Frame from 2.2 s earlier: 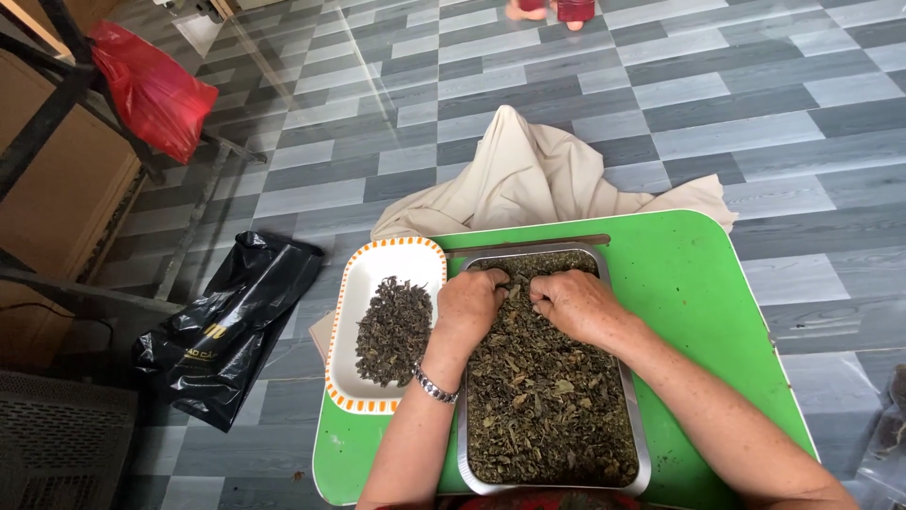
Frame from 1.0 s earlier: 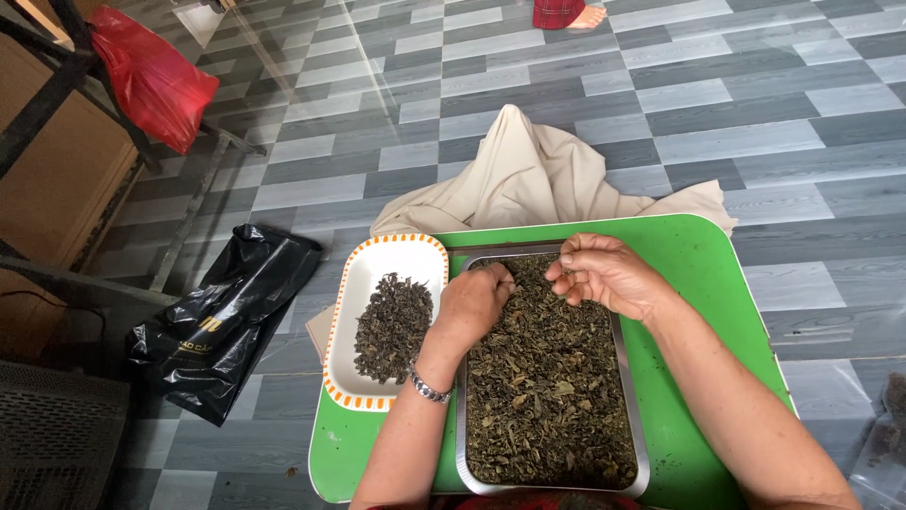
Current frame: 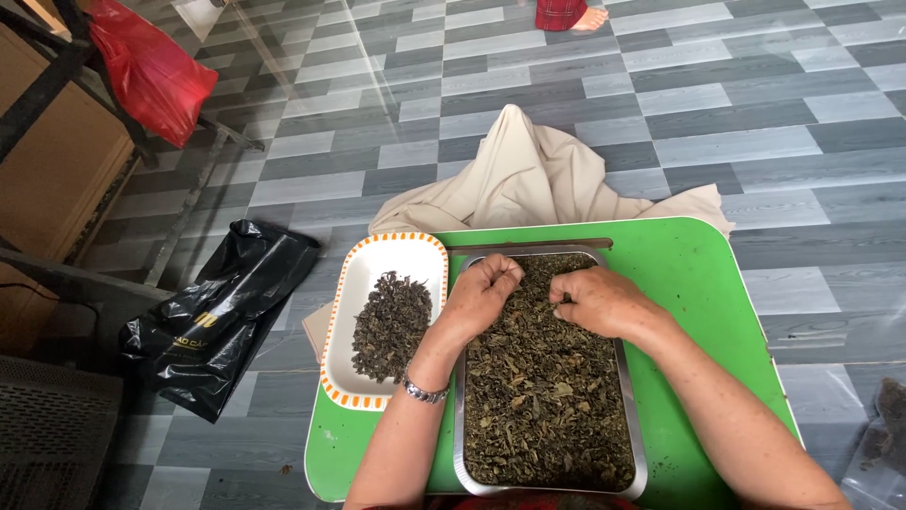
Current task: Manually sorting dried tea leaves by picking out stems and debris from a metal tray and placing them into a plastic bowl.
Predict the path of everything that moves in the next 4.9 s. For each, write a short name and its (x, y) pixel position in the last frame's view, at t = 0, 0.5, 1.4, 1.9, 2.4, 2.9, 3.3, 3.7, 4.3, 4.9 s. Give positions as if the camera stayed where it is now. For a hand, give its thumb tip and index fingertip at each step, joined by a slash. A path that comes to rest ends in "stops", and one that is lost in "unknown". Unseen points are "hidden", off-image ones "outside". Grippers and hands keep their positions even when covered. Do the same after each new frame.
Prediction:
left hand: (517, 273)/(524, 280) (511, 270)/(519, 279) (509, 264)/(520, 276) (502, 258)/(514, 268) (501, 256)/(513, 266) (495, 257)/(507, 260) (500, 267)/(520, 261) (509, 270)/(526, 266) stops
right hand: (557, 309)/(551, 305) (560, 306)/(549, 303) (546, 319)/(546, 312) (552, 313)/(548, 316) (554, 292)/(550, 301) (555, 267)/(550, 283) (577, 267)/(569, 277) (580, 304)/(580, 304) (562, 313)/(570, 310) (555, 258)/(555, 280)

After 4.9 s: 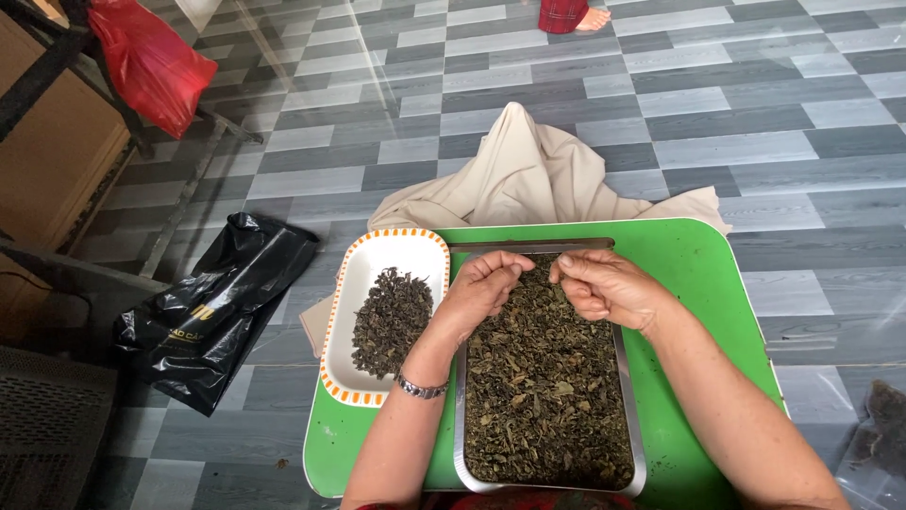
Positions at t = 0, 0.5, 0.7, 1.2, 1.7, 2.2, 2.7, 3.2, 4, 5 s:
left hand: (515, 270)/(530, 265) (515, 269)/(530, 266) (517, 271)/(531, 265) (520, 268)/(537, 264) (523, 270)/(535, 267) (508, 279)/(512, 279) (521, 287)/(516, 296) stops
right hand: (558, 257)/(557, 278) (579, 261)/(566, 256) (578, 266)/(562, 269) (573, 280)/(557, 291) (554, 294)/(542, 291) (592, 294)/(583, 300) (572, 287)/(559, 289) (545, 355)/(538, 354) (540, 335)/(538, 335) (551, 357)/(540, 353)

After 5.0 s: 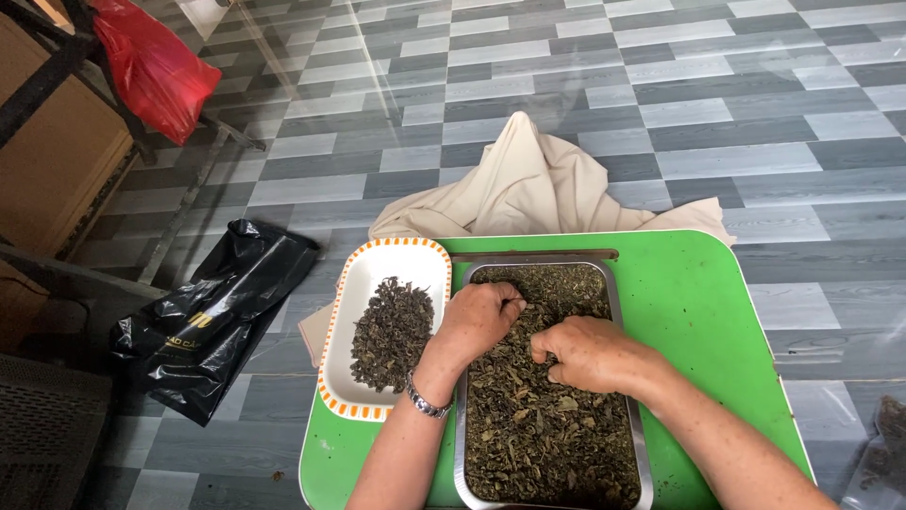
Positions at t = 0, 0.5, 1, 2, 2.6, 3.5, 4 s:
left hand: (520, 303)/(523, 304) (520, 304)/(523, 305) (517, 300)/(525, 299) (512, 305)/(528, 306) (526, 307)/(536, 301) (544, 299)/(551, 303) (533, 285)/(548, 297)
right hand: (553, 372)/(541, 368) (546, 367)/(541, 370) (566, 295)/(558, 302) (538, 323)/(530, 329) (565, 271)/(558, 294) (595, 283)/(574, 292) (587, 293)/(577, 303)

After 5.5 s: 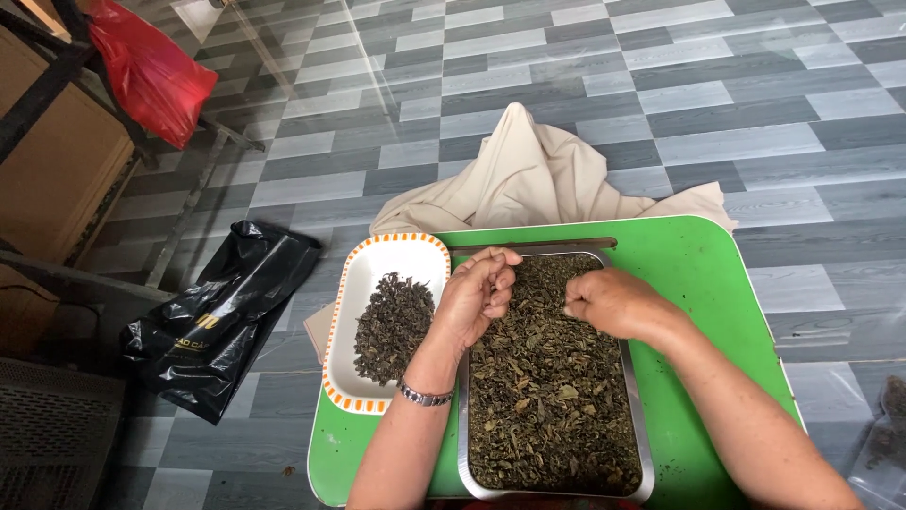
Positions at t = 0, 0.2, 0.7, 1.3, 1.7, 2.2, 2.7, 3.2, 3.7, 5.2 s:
left hand: (501, 259)/(517, 257) (500, 258)/(516, 258) (514, 265)/(530, 265) (510, 260)/(525, 257) (523, 268)/(535, 264) (516, 290)/(523, 287) (543, 316)/(548, 304) (535, 308)/(536, 304) (521, 293)/(526, 296) (504, 297)/(512, 284)
right hand: (571, 307)/(565, 315) (567, 293)/(560, 297) (561, 278)/(554, 276) (504, 354)/(495, 350) (542, 327)/(525, 318) (565, 297)/(552, 302) (565, 301)/(555, 308) (556, 306)/(551, 314) (563, 300)/(560, 314) (572, 287)/(572, 303)

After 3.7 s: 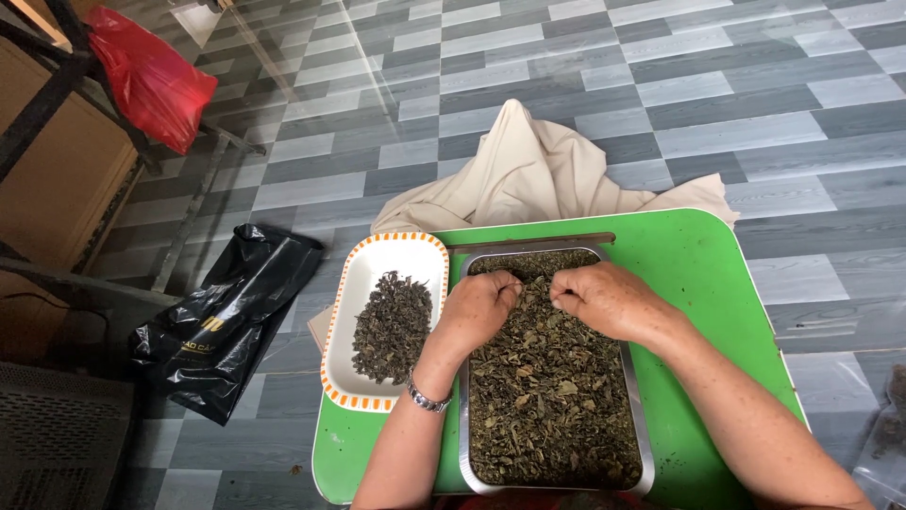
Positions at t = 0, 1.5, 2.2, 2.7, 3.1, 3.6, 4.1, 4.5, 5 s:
left hand: (517, 290)/(523, 293) (501, 294)/(508, 281) (505, 292)/(508, 286) (499, 269)/(507, 276) (491, 258)/(498, 268) (520, 280)/(526, 283) (532, 294)/(530, 291) (533, 293)/(530, 294) (504, 267)/(508, 276)
right hand: (558, 296)/(556, 310) (568, 283)/(568, 298) (568, 285)/(569, 298) (563, 286)/(558, 298) (547, 290)/(535, 292) (526, 295)/(523, 308) (538, 299)/(537, 312) (529, 308)/(537, 319) (528, 298)/(527, 303)

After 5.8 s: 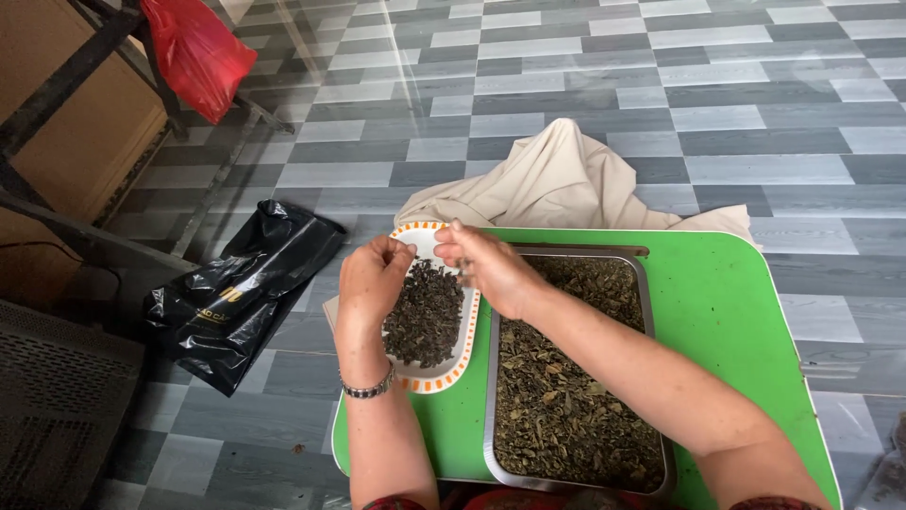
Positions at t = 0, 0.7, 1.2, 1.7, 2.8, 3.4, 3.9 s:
left hand: (413, 253)/(409, 262) (386, 249)/(381, 235) (379, 277)/(388, 261) (382, 286)/(381, 271) (610, 307)/(626, 308) (606, 308)/(617, 304) (586, 284)/(585, 287)
right hand: (454, 223)/(434, 239) (620, 225)/(614, 230) (626, 234)/(624, 236) (621, 240)/(619, 239) (617, 239)/(612, 242) (628, 232)/(621, 235) (652, 326)/(648, 324)

